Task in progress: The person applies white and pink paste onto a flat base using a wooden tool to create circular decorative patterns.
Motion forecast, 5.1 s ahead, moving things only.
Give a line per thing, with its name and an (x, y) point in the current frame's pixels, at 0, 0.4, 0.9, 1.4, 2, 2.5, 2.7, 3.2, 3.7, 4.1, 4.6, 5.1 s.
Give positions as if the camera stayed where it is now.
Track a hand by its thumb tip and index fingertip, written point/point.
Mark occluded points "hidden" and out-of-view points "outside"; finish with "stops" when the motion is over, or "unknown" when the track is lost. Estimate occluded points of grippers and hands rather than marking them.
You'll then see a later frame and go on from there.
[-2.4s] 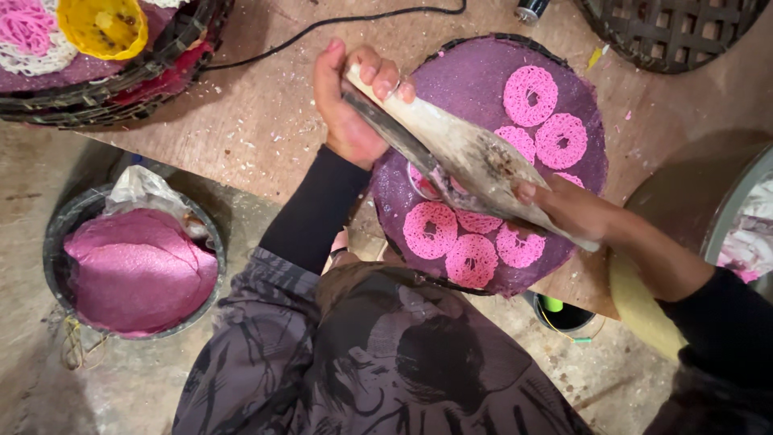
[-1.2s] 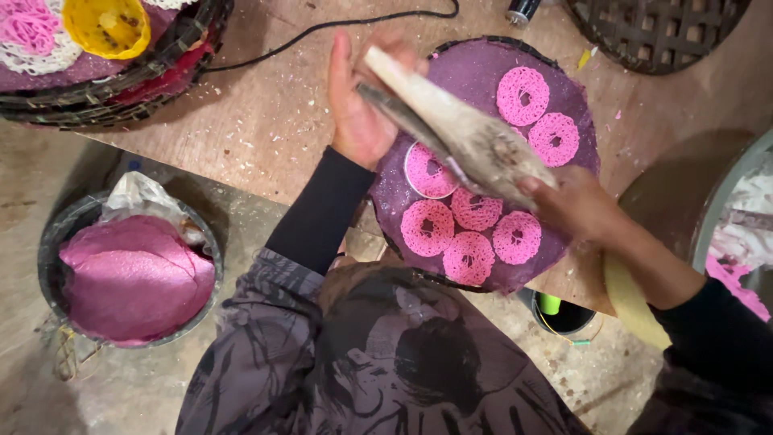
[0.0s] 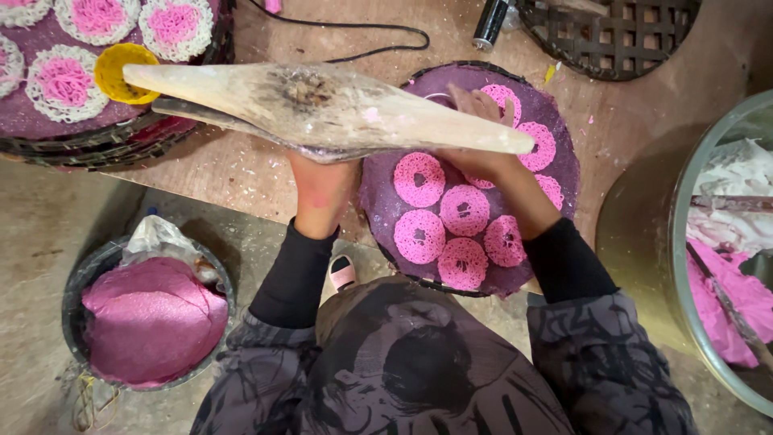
large weathered wooden press plunger: (320, 103) (332, 97) (367, 90) (389, 62) (357, 98) (364, 101) (357, 115) (316, 137) (350, 164) (472, 191) (664, 202) (745, 271)
wooden press barrel with red nozzle: (308, 145) (319, 140) (356, 127) (379, 104) (345, 139) (351, 145) (341, 159) (302, 182) (259, 146) (413, 153) (540, 214) (513, 225)
white ring mold: (442, 111) (452, 138) (513, 148) stops
round tray with purple liner and pink rings: (469, 179) (469, 179) (486, 179) (482, 182) (488, 180) (484, 180) (501, 188) (505, 185) (521, 190) stops
left hand: (366, 131)/(340, 105) (375, 128)/(345, 96) (399, 121)/(384, 91) (416, 104)/(412, 76) (396, 127)/(383, 100) (398, 129)/(384, 101) (393, 139)/(373, 102) (362, 158)/(340, 121) (387, 178)/(367, 146) (514, 227)/(523, 176) (521, 237)/(530, 216) (514, 265)/(527, 233)
right hand: (437, 144)/(452, 91) (471, 161)/(460, 153) (577, 237)/(595, 209) (566, 268)/(563, 256) (567, 239)/(571, 247) (575, 237)/(578, 240) (584, 252)/(583, 238) (598, 180)/(588, 163) (592, 68)/(592, 58) (601, 184)/(599, 151) (636, 180)/(679, 153) (689, 257)/(740, 235)

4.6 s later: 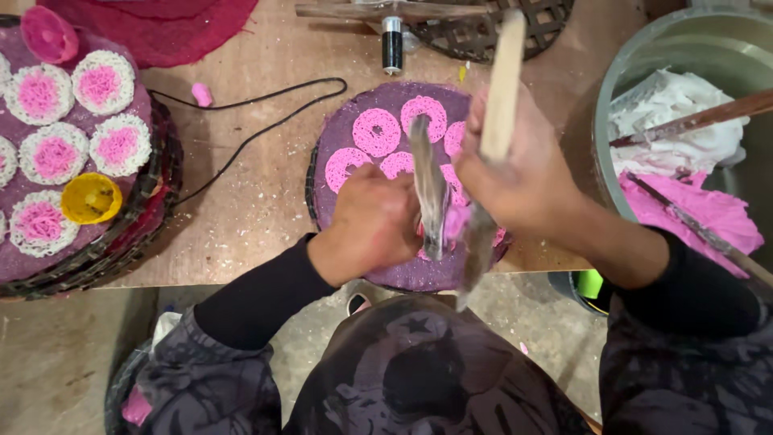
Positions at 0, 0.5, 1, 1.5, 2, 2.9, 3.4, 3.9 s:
large weathered wooden press plunger: (493, 163) (551, 200) (630, 149) (430, 194) (445, 231) (305, 158) (344, 153) (371, 152)
wooden press barrel with red nozzle: (429, 205) (406, 223) (436, 240) (287, 186) (314, 188) (280, 250) (311, 240) (344, 238)
wooden spatula with pink paste: (703, 230) (703, 230) (703, 230) (703, 230) (703, 230) (694, 249) (762, 249) (769, 321)
left hand: (422, 231)/(420, 210) (416, 258)/(424, 225) (467, 264)/(458, 214) (340, 184)/(341, 181) (368, 216)/(352, 198) (275, 172)/(304, 198) (307, 162)/(342, 197) (341, 171)/(357, 158)
right hand: (467, 153)/(482, 121) (513, 203)/(530, 172) outside (586, 169)/(588, 138) (477, 251)/(462, 232) (689, 244)/(716, 215) (769, 267)/(771, 260) (693, 295)/(690, 284)

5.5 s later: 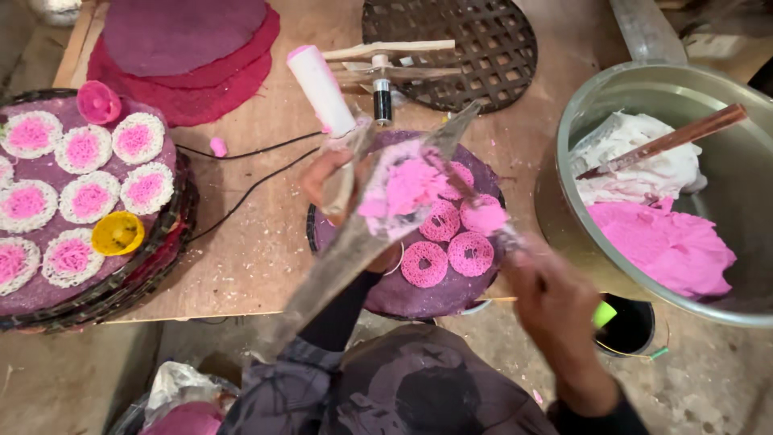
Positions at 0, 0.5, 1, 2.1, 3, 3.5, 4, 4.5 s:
large weathered wooden press plunger: (344, 145) (329, 121) (403, 239) (393, 235) (349, 233) (352, 246) (360, 233) (351, 249)
wooden press barrel with red nozzle: (399, 193) (368, 166) (272, 192) (372, 273) (337, 256) (344, 269) (337, 246) (327, 261)
wooden spatula with pink paste: (513, 242) (535, 292) hidden (695, 259) stops
left hand: (404, 160)/(381, 151) (359, 133)/(326, 121) (361, 122)/(347, 89) (413, 297)/(399, 269) (215, 197)/(252, 211) (233, 210)/(254, 233) (256, 195)/(270, 218) (245, 209)/(258, 230)
right hand: (523, 251)/(524, 238) (539, 298)/(536, 292) unknown

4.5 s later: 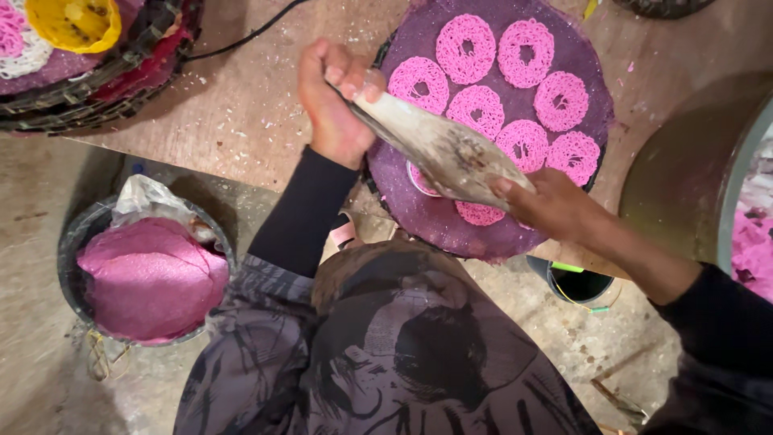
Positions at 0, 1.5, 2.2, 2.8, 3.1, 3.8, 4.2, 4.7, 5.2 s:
large weathered wooden press plunger: (453, 155) (358, 65) outside outside outside stops
wooden press barrel with red nozzle: (405, 152) (327, 109) outside outside outside stops
small pale wooden press plunger: hidden hidden hidden outside outside (536, 113) (501, 135) (479, 130) (531, 123)
wooden press barrel with black nozzle: outside outside outside outside outside (491, 136) (460, 147) (428, 139) (485, 133)
white ring mold: (430, 173) (458, 148) (623, 186) (625, 128) (626, 99) stops
left hand: (318, 37)/(330, 77) (384, 96)/(349, 55) outside outside outside (462, 174)/(502, 93) outside/(387, 27) (325, 15)/(346, 56) outside
right hand: (499, 186)/(528, 219) (455, 188)/(493, 100) (625, 139)/(703, 107) outside outside (563, 208)/(535, 199) (539, 161)/(532, 206) (509, 154)/(521, 183) (556, 170)/(544, 160)

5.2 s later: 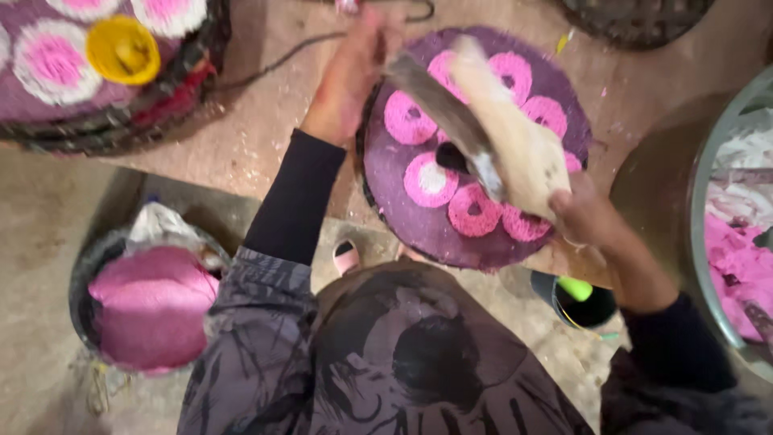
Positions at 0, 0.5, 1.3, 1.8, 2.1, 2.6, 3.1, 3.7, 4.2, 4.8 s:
small pale wooden press plunger: (519, 151) (603, 168) (519, 156) (478, 154) (461, 151) (453, 99) (422, 94) (591, 83) (650, 185) (642, 107)
wooden press barrel with black nozzle: (477, 160) (556, 173) (481, 173) (441, 164) (426, 166) (409, 113) (383, 109) (536, 116) (605, 181) (597, 120)
round tray with purple liner and pink rings: (475, 147) (473, 142) (472, 120) (472, 120) (472, 120) (472, 120) (472, 120) (459, 122) (483, 119) (475, 133)
left hand: (368, 25)/(392, 36) (405, 55)/(386, 52) (380, 76)/(369, 14) (329, 30)/(357, 75) (311, 52)/(335, 89) outside/(295, 37) (246, 4)/(275, 30) (383, 68)/(368, 53) (380, 71)/(367, 64) (446, 115)/(420, 50)
right hand: (545, 193)/(534, 184) (610, 235)/(551, 210) (549, 203)/(524, 215) (509, 164)/(514, 197) (493, 160)/(518, 201) (486, 112)/(507, 146) (451, 96)/(485, 135) (567, 160)/(549, 148) (633, 231)/(570, 206) (655, 151)/(613, 151)

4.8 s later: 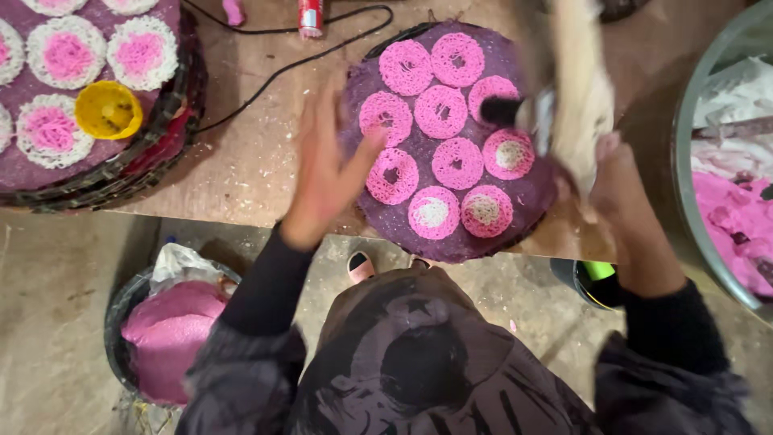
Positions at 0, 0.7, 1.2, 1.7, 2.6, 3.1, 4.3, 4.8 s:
small pale wooden press plunger: (582, 91) (474, 144) (479, 143) (501, 151) (529, 138) (522, 185) (696, 256) (559, 161)
wooden press barrel with black nozzle: (537, 111) (434, 153) (436, 150) (460, 152) (487, 129) (474, 133) (493, 195) (456, 260)
left hand: (372, 135)/(341, 80) (329, 54)/(353, 92) (333, 52)/(367, 62) (458, 145)/(457, 141) (458, 151)/(461, 134) (547, 171)/(539, 159) (491, 231)/(495, 198) (459, 243)/(477, 196)
right hand: (603, 131)/(567, 137) (507, 151)/(530, 185) (512, 149)/(532, 168) (536, 169)/(533, 186) (561, 156)/(548, 164) (636, 70)/(626, 54) (700, 299)/(733, 272) (677, 179)/(672, 155)

